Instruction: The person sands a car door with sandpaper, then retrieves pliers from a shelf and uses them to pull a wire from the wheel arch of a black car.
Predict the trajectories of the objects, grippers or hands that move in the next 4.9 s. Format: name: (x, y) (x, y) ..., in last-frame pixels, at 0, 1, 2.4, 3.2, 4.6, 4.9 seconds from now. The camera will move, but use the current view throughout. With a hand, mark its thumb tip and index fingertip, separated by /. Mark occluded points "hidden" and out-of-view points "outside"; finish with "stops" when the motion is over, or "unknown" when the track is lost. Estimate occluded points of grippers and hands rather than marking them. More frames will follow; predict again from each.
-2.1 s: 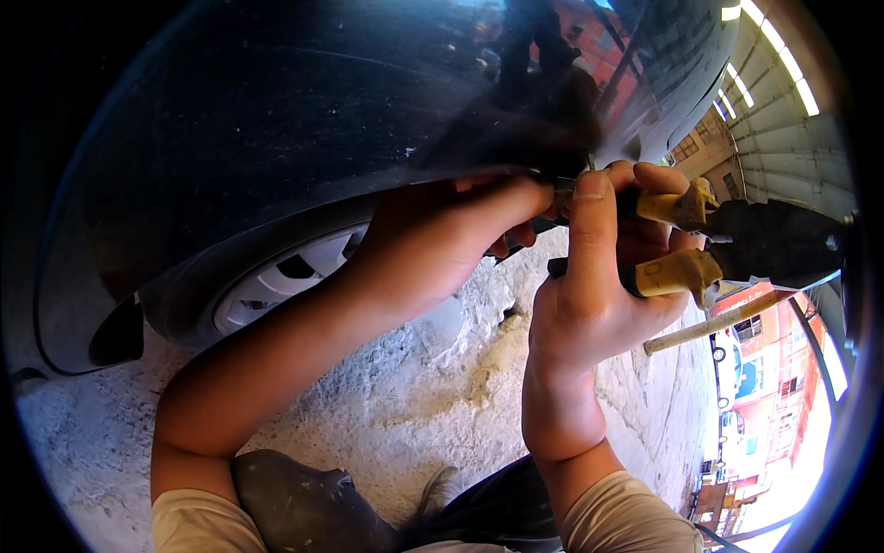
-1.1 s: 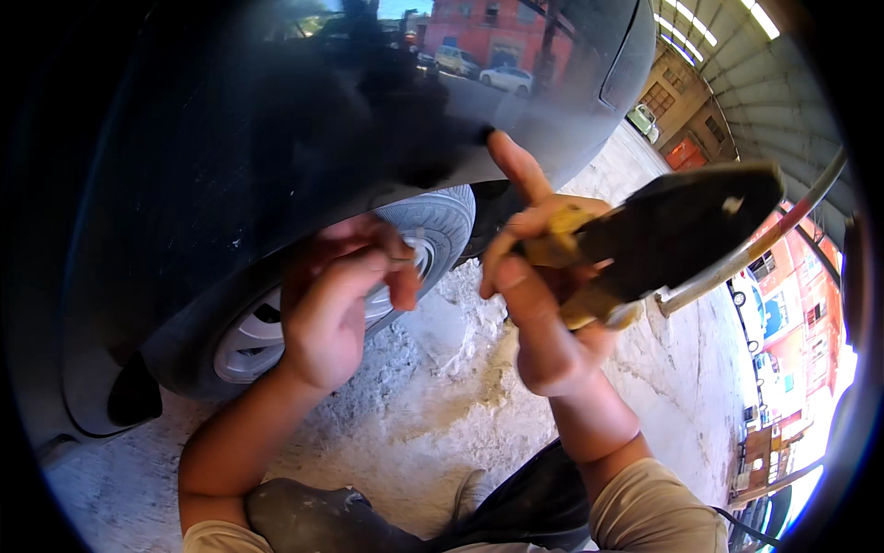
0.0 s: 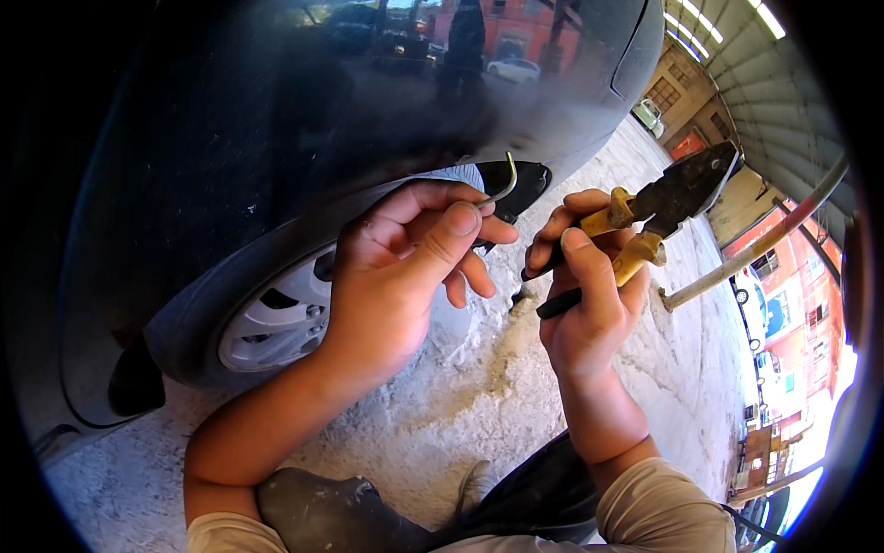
yellow-handled pliers: (642, 225) (597, 284) (567, 270) (559, 244) (553, 211) (542, 202)
bent metal wire: (506, 191) (504, 176) (499, 174) (506, 174) (502, 166) (490, 160)
left hand: (465, 206)/(479, 204) (461, 202)/(477, 187) (460, 210)/(475, 192) (459, 209)/(465, 194) (454, 199)/(459, 187) (447, 202)/(454, 183)
right hand: (580, 233)/(575, 201) (565, 326)/(574, 306) (568, 324)/(576, 294) (567, 290)/(574, 262) (567, 247)/(575, 225) (565, 238)/(570, 217)

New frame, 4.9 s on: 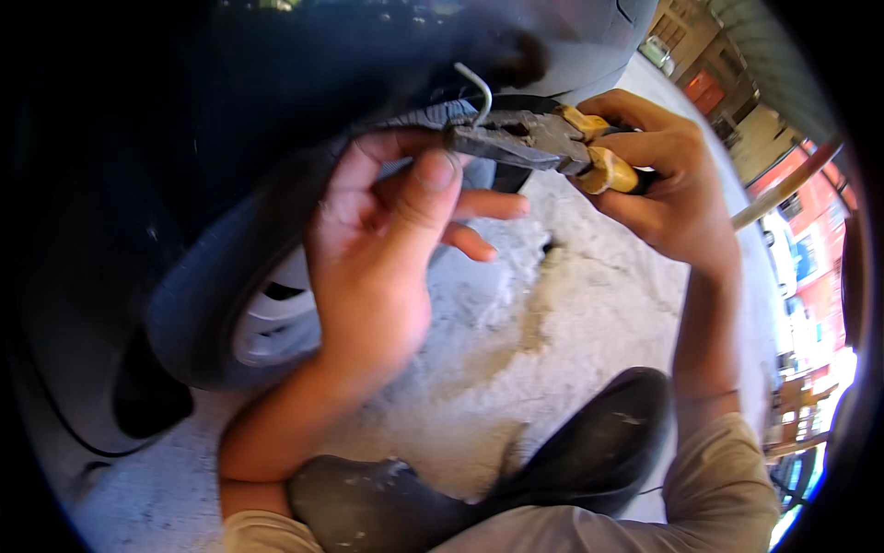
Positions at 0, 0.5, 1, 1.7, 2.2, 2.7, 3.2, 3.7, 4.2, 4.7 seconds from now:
yellow-handled pliers: (559, 149) (519, 155) (610, 287) hidden hidden hidden hidden (784, 75) (712, 10) outside
bent metal wire: (486, 105) (403, 120) (556, 286) hidden hidden hidden hidden (780, 57) outside outside
left hand: (434, 163)/(445, 139) (395, 183)/(395, 153) (601, 255)/(582, 216) unknown
right hand: (591, 191)/(595, 165) (566, 182)/(605, 157) (635, 289)/(651, 271) unknown

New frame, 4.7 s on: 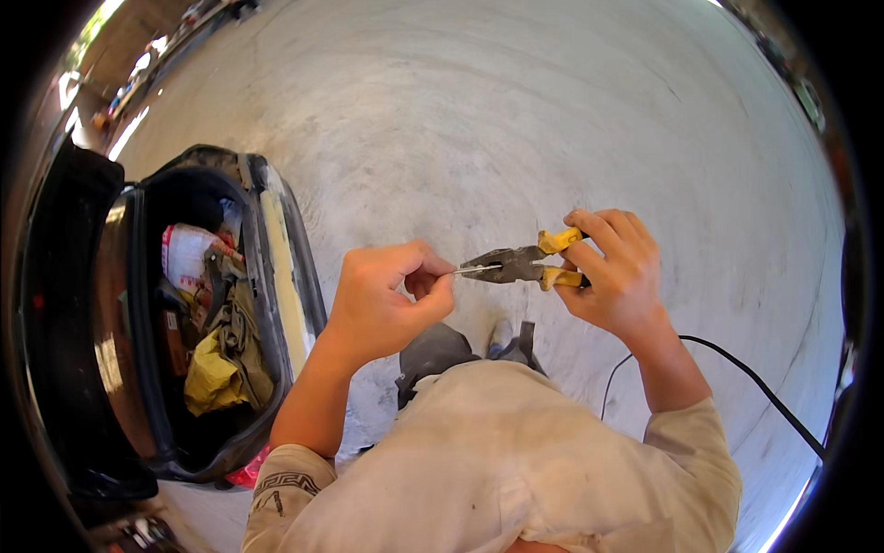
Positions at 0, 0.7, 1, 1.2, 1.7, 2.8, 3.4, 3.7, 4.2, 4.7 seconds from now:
yellow-handled pliers: (532, 264) (349, 36) (311, 20) (291, 18) (244, 35) (168, 111) (133, 141) (120, 152) (109, 179) (97, 208)
bent metal wire: (474, 270) (304, 27) (280, 14) (268, 20) (228, 40) hidden hidden hidden hidden hidden
left hand: (445, 283)/(444, 278) (298, 31)/(300, 35) (274, 17)/(276, 21) (259, 17)/(260, 19) (222, 38)/(223, 39) (158, 117)/(163, 119) (124, 146)/(128, 148) (113, 157)/(117, 157) (106, 185)/(109, 185) (94, 214)/(99, 212)
right hand: (572, 267)/(583, 262) (361, 40)/(353, 32) (318, 22)/(313, 19) (297, 18)/(294, 16) (251, 32)/(249, 30) (169, 108)/(170, 107) (134, 139)/(135, 138) (121, 149)/(122, 149) (110, 175)/(111, 175) (96, 204)/(98, 205)

